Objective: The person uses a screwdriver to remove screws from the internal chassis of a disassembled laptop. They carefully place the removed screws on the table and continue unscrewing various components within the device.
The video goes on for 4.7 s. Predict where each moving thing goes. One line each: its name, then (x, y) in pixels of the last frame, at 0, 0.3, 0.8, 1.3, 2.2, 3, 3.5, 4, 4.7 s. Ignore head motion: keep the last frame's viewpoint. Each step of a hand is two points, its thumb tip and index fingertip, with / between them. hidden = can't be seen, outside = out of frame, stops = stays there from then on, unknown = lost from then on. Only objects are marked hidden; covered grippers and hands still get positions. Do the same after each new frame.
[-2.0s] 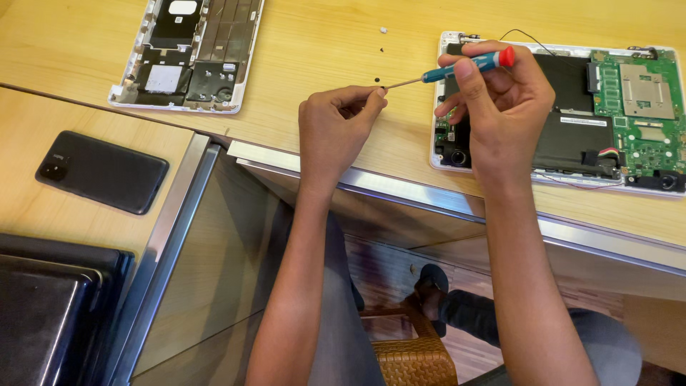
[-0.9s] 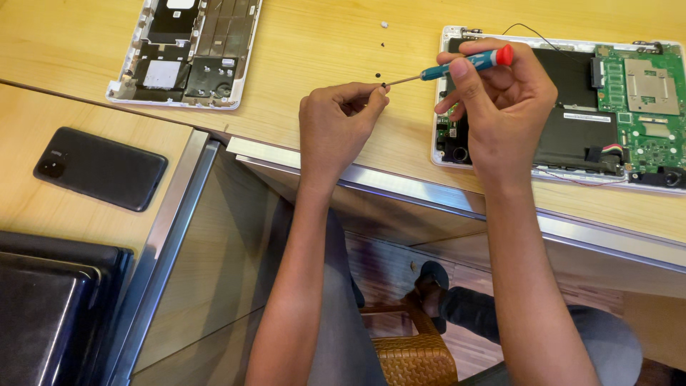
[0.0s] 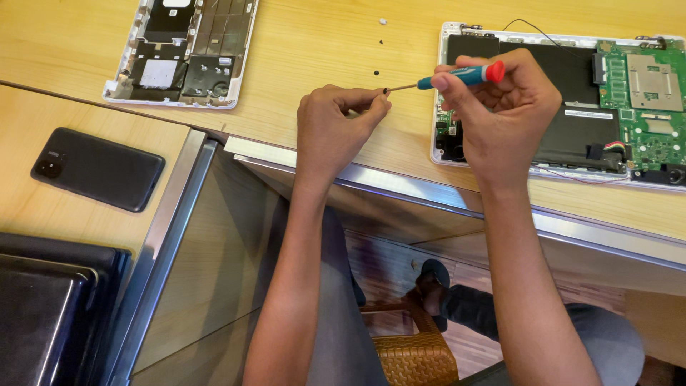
right hand: (437, 75)/(471, 82) (441, 71)/(468, 77) (445, 64)/(466, 68) (445, 63)/(469, 73) (448, 62)/(472, 71) (449, 61)/(471, 66) (460, 55)/(479, 61) (463, 55)/(479, 63) (457, 59)/(472, 60)

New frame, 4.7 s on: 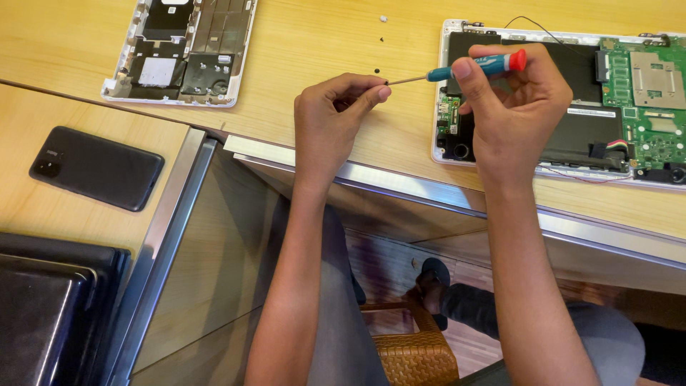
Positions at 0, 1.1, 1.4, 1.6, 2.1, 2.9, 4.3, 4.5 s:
teal precision screwdriver with red cap: (458, 71) (466, 62) (552, 79) (614, 115) (591, 134) (587, 138) (595, 83) (568, 106)
tiny black screw: (386, 83) (386, 78) (452, 83) (505, 120) (497, 147) (496, 148) hidden hidden
left hand: (388, 90)/(386, 85) (417, 109)/(390, 65) (331, 62)/(383, 73) (355, 58)/(379, 82) (375, 64)/(378, 88) (374, 63)/(380, 88) (609, 108)/(619, 104) (596, 104)/(619, 84)
right hand: (461, 58)/(475, 58) (476, 46)/(484, 46) (585, 63)/(578, 64) (652, 94)/(649, 102) (616, 107)/(616, 125) (598, 113)/(607, 125) (601, 93)/(617, 128) (548, 105)/(580, 124)

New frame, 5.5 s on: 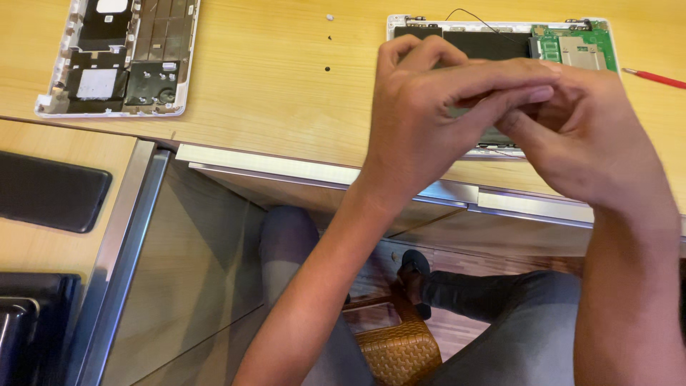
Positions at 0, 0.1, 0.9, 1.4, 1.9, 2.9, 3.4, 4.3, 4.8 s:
teal precision screwdriver with red cap: (485, 94) (484, 98) (481, 89) (491, 83) (486, 74) (562, 122) (520, 85) (479, 77) (477, 79)
left hand: (532, 87)/(540, 70) (545, 92)/(557, 64) (529, 81)/(541, 58) (532, 76)/(540, 49) (511, 67)/(516, 30) (392, 124)/(408, 89) (397, 135)/(404, 86) (387, 138)/(402, 95) (388, 136)/(401, 95)
right hand: (493, 110)/(494, 115) (510, 94)/(540, 126) (478, 89)/(486, 86) (473, 68)/(529, 98) (467, 77)/(482, 80) (596, 99)/(583, 110) (527, 69)/(523, 69) (473, 60)/(479, 63) (470, 66)/(476, 68)

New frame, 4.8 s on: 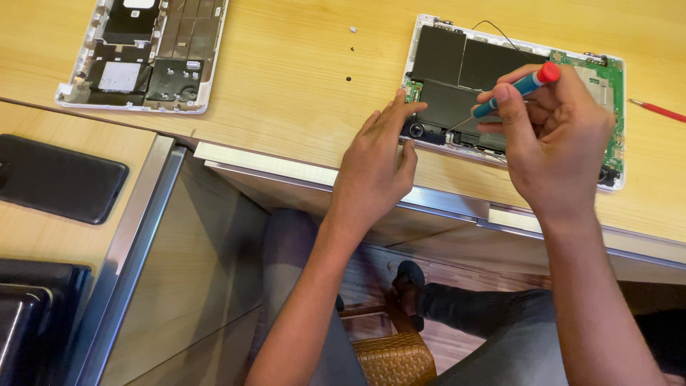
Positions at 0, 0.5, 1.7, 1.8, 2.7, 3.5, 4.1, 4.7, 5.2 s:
teal precision screwdriver with red cap: (502, 99) (477, 67) (487, 80) (487, 79) (496, 90) (493, 85) (501, 78) (518, 73) (638, 146)
left hand: (405, 146)/(421, 108) (509, 65)/(522, 21) (516, 65)/(538, 30) (516, 66)/(541, 32) (537, 85)/(563, 49) (524, 71)/(559, 34) (530, 65)/(561, 28) (519, 82)/(539, 28) (455, 127)/(448, 81)
right hand: (497, 86)/(500, 88) (476, 83)/(485, 84) (484, 89)/(471, 96) (486, 91)/(488, 112) (500, 88)/(500, 95) (493, 84)/(510, 102) (495, 94)/(496, 101) (496, 77)/(504, 81) (659, 180)/(641, 160)

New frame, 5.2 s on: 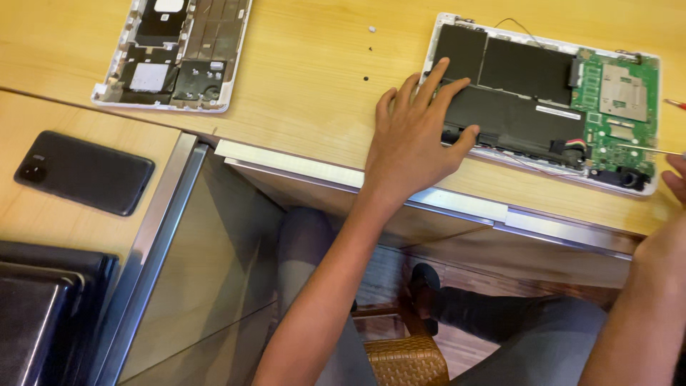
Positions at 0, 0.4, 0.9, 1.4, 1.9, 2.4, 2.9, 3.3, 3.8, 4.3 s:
teal precision screwdriver with red cap: (667, 152) outside (685, 173) outside outside (403, 50) stops
left hand: (469, 131)/(463, 86) (463, 139)/(462, 87) (463, 138)/(466, 91) (461, 140)/(467, 93) (462, 138)/(465, 91) (461, 144)/(447, 94) (463, 144)/(448, 90) (464, 145)/(448, 90) (454, 143)/(446, 84) (455, 144)/(446, 87)
right hand: outside/(670, 166) outside outside outside outside (401, 38)/(403, 31) (400, 41)/(401, 35) (410, 41)/(410, 35) (402, 40)/(406, 48) (402, 40)/(405, 48)

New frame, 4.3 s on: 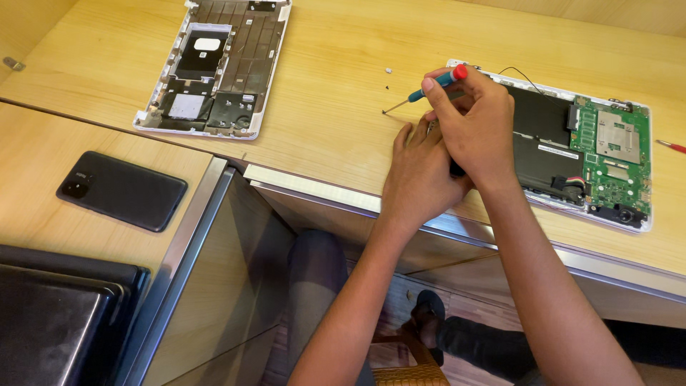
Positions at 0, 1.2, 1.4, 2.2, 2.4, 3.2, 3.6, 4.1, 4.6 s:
teal precision screwdriver with red cap: (427, 90) (461, 87) (494, 95) (485, 109) (498, 99) (506, 94) (507, 97) stops
tiny black screw: (384, 112) (401, 102) (432, 102) (425, 121) (434, 99) (430, 86) (436, 89) (440, 89) (442, 89)
left hand: (470, 172)/(463, 121) (475, 173)/(470, 137) (449, 160)/(445, 142) (419, 125)/(416, 122) (425, 68)/(433, 69) (428, 82)/(432, 80) (434, 86)/(432, 78) (441, 90)/(431, 81) (447, 96)/(435, 83)
right hand: (426, 81)/(428, 87) (473, 75)/(470, 74) (508, 82)/(504, 81) (497, 97)/(494, 97) (514, 94)/(509, 89) (526, 94)/(520, 89) (522, 96)/(519, 90) (533, 94)/(528, 90) (532, 93)/(526, 91)

